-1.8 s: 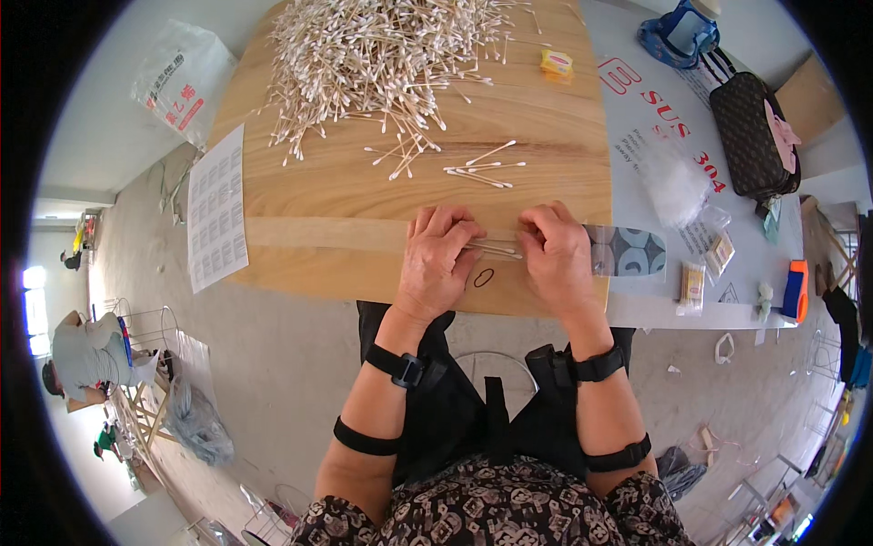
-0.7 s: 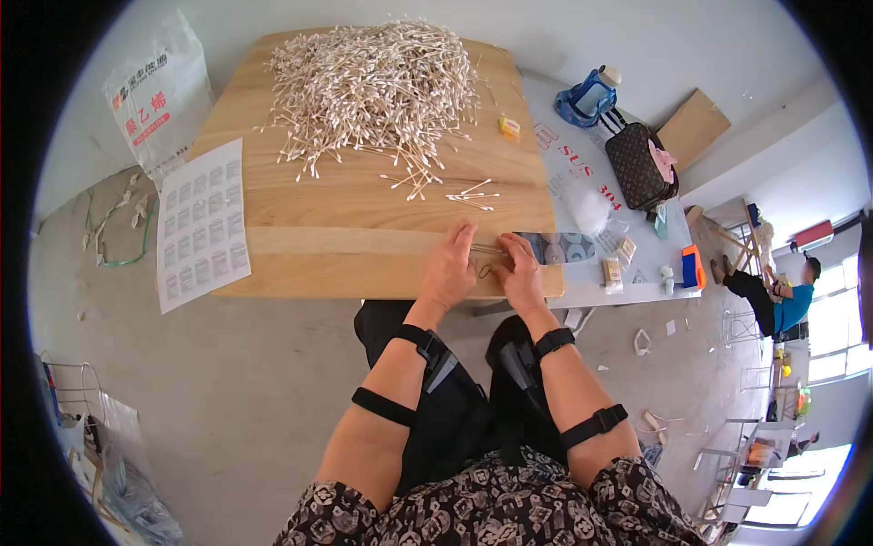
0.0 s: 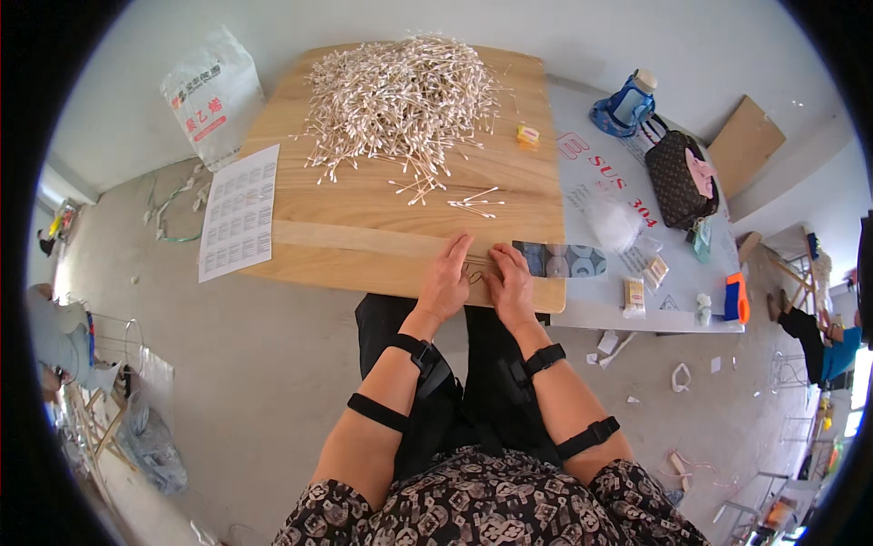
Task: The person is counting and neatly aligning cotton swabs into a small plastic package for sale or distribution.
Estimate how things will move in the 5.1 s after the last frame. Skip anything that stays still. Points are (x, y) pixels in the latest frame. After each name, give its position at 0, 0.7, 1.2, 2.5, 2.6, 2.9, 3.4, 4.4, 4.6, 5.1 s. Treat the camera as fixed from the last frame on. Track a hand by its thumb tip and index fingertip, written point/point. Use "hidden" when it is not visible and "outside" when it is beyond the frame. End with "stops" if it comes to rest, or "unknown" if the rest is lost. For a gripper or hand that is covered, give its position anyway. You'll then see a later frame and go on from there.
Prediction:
bunch of cotton swabs: (479, 261) (480, 270) (486, 265) (461, 249) (461, 248) (459, 260) (465, 266) (470, 261) stops
left hand: (459, 270)/(469, 236) (469, 279)/(467, 247) (480, 280)/(476, 245) (426, 220)/(414, 206) (423, 213)/(411, 203) (423, 222)/(413, 226) (446, 246)/(444, 240) (452, 257)/(454, 245) stops
right hand: (489, 276)/(492, 252) (492, 243)/(496, 239) (498, 240)/(498, 231) (467, 267)/(476, 237) (468, 269)/(477, 238) (469, 279)/(476, 250) (470, 278)/(480, 255) (475, 271)/(485, 243) stops

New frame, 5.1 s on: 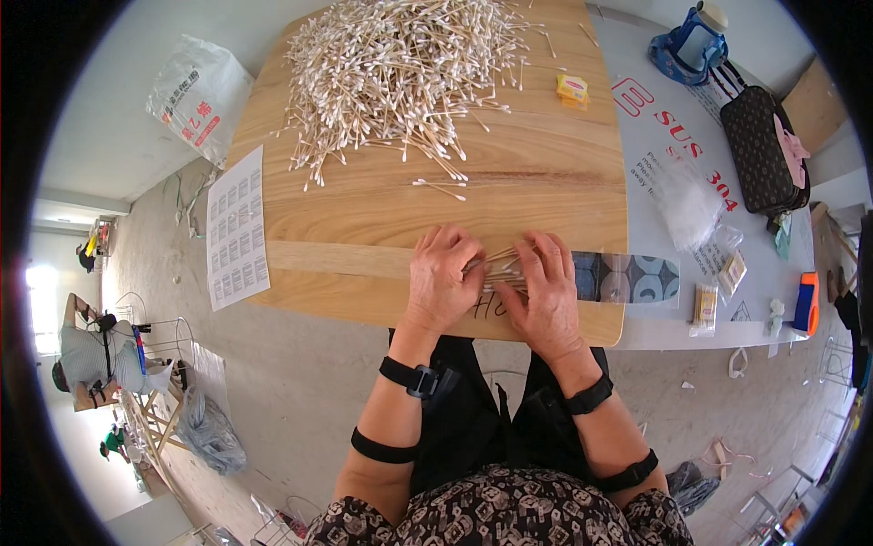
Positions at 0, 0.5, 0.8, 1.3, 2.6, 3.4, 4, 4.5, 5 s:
bunch of cotton swabs: (502, 273) (492, 273) (499, 272) (505, 257) (517, 270) (513, 253) (521, 249) (519, 262) (519, 261)
left hand: (480, 265)/(479, 255) (433, 202)/(432, 184) (471, 234)/(472, 229) (536, 297)/(512, 229) (541, 304)/(521, 241) (521, 278)/(507, 227) (547, 272)/(518, 214) (482, 230)/(464, 204) (511, 285)/(498, 220)
right hand: (504, 286)/(519, 248) (500, 290)/(521, 247) (503, 292)/(519, 251) (588, 266)/(573, 238) (596, 283)/(582, 251) (560, 269)/(562, 255) (600, 257)/(583, 226) (587, 246)/(575, 219) (592, 253)/(569, 227)

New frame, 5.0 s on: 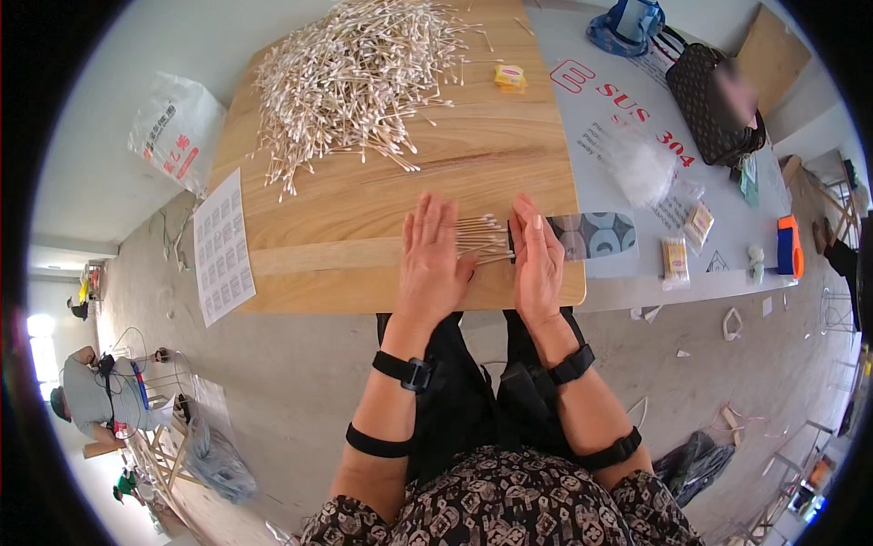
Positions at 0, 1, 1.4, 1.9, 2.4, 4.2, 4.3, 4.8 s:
bunch of cotton swabs: (476, 238) (475, 231) (480, 241) (481, 244) (483, 241) (490, 240) (491, 240) (524, 236)
small clear plastic bag: (603, 235) (603, 235) (603, 235) (603, 235) (603, 235) (585, 236) stops
left hand: (473, 262)/(450, 202) (443, 195)/(419, 168) (440, 212)/(444, 193) (414, 217)/(426, 192) (509, 280)/(479, 218) (498, 283)/(485, 226) (500, 282)/(487, 225) (535, 280)/(519, 225)
right hand: (539, 216)/(518, 199) (537, 218)/(521, 196) (532, 214)/(514, 196) (536, 207)/(515, 190) (556, 219)/(529, 197) (550, 258)/(556, 225) (556, 259)/(562, 227) (564, 251)/(578, 227)

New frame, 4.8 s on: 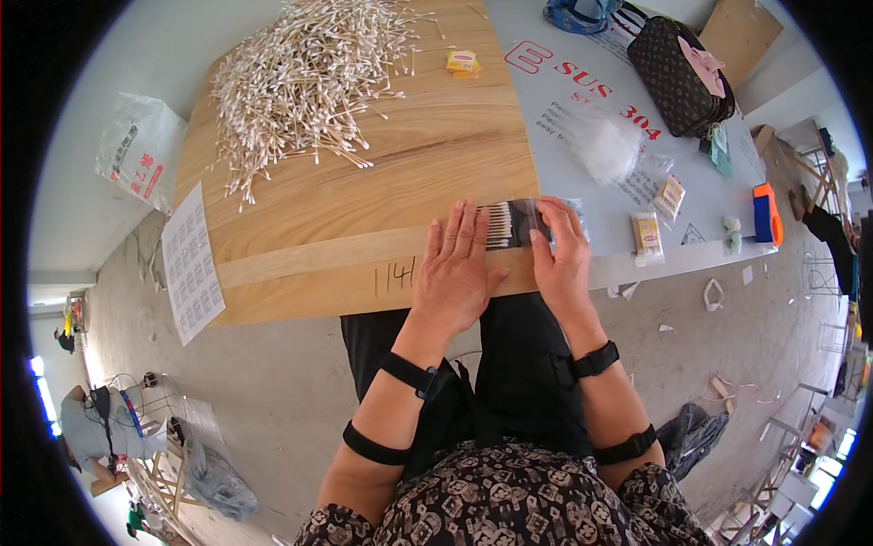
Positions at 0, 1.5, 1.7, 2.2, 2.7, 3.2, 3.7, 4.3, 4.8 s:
bunch of cotton swabs: (484, 224) (490, 225) (493, 223) (500, 222) stops
left hand: (500, 268)/(479, 213) (519, 261)/(505, 205) (523, 264)/(511, 206) (525, 264)/(516, 205) (519, 246)/(514, 201) (504, 250)/(501, 243) (494, 245)/(493, 240) (509, 246)/(506, 211) (536, 255)/(505, 195)
right hand: (527, 235)/(539, 209) (528, 227)/(538, 223) stops

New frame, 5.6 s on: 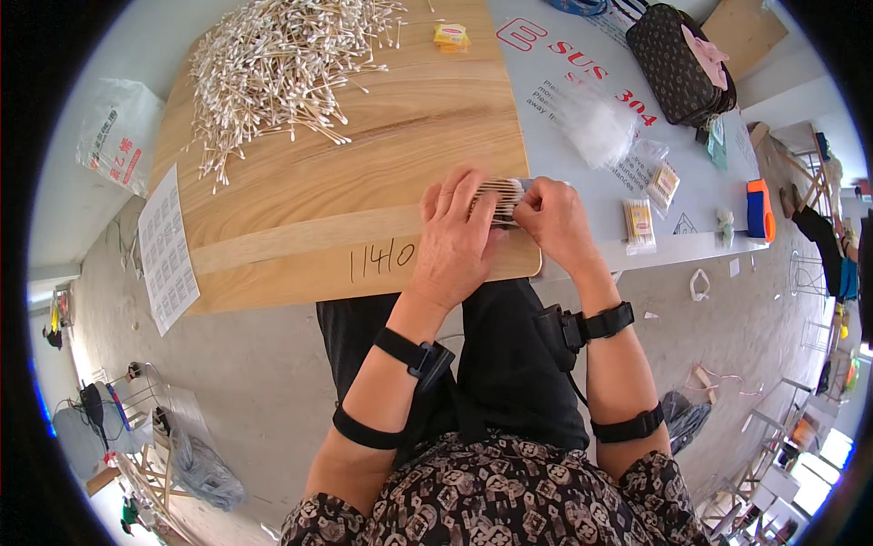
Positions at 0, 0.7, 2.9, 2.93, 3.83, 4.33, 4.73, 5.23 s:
small clear plastic bag: (533, 195) (533, 196) (535, 195) (535, 195) (537, 196) (554, 197) stops
left hand: (495, 233)/(497, 194) (482, 228)/(481, 221) (489, 230)/(488, 226) (488, 230)/(487, 226) (518, 245)/(493, 178) (464, 245)/(457, 221) (460, 228)/(461, 214) (504, 245)/(486, 183)

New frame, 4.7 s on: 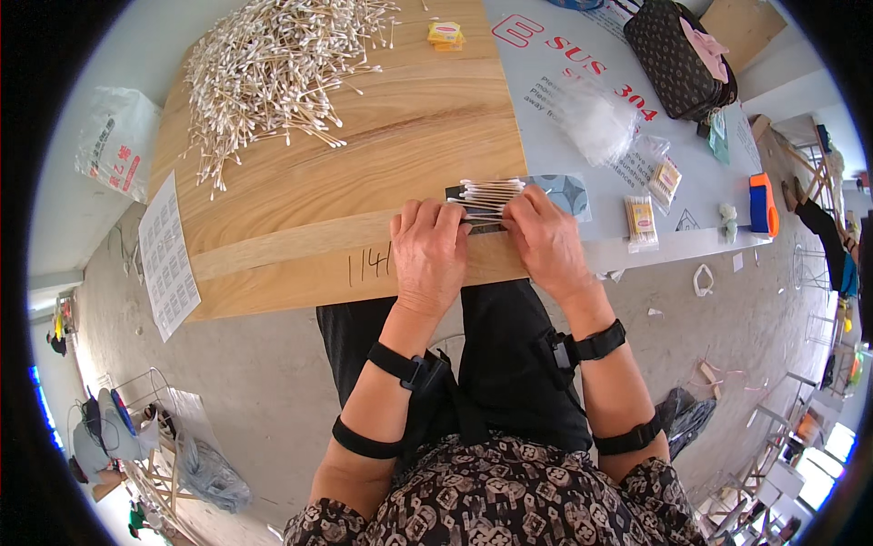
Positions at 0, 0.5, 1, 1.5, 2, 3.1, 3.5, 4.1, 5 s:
left hand: (460, 228)/(460, 214) (505, 245)/(486, 183) (506, 250)/(484, 190) (490, 220)/(493, 194) (485, 215)/(493, 199) (476, 189)/(475, 187) (482, 189)/(484, 184) (474, 207)/(480, 201) (466, 191)/(469, 187)
right hand: (515, 222)/(518, 217) (520, 210)/(525, 209) (518, 219)/(536, 218) (529, 234)/(539, 234) (515, 224)/(526, 221) stops

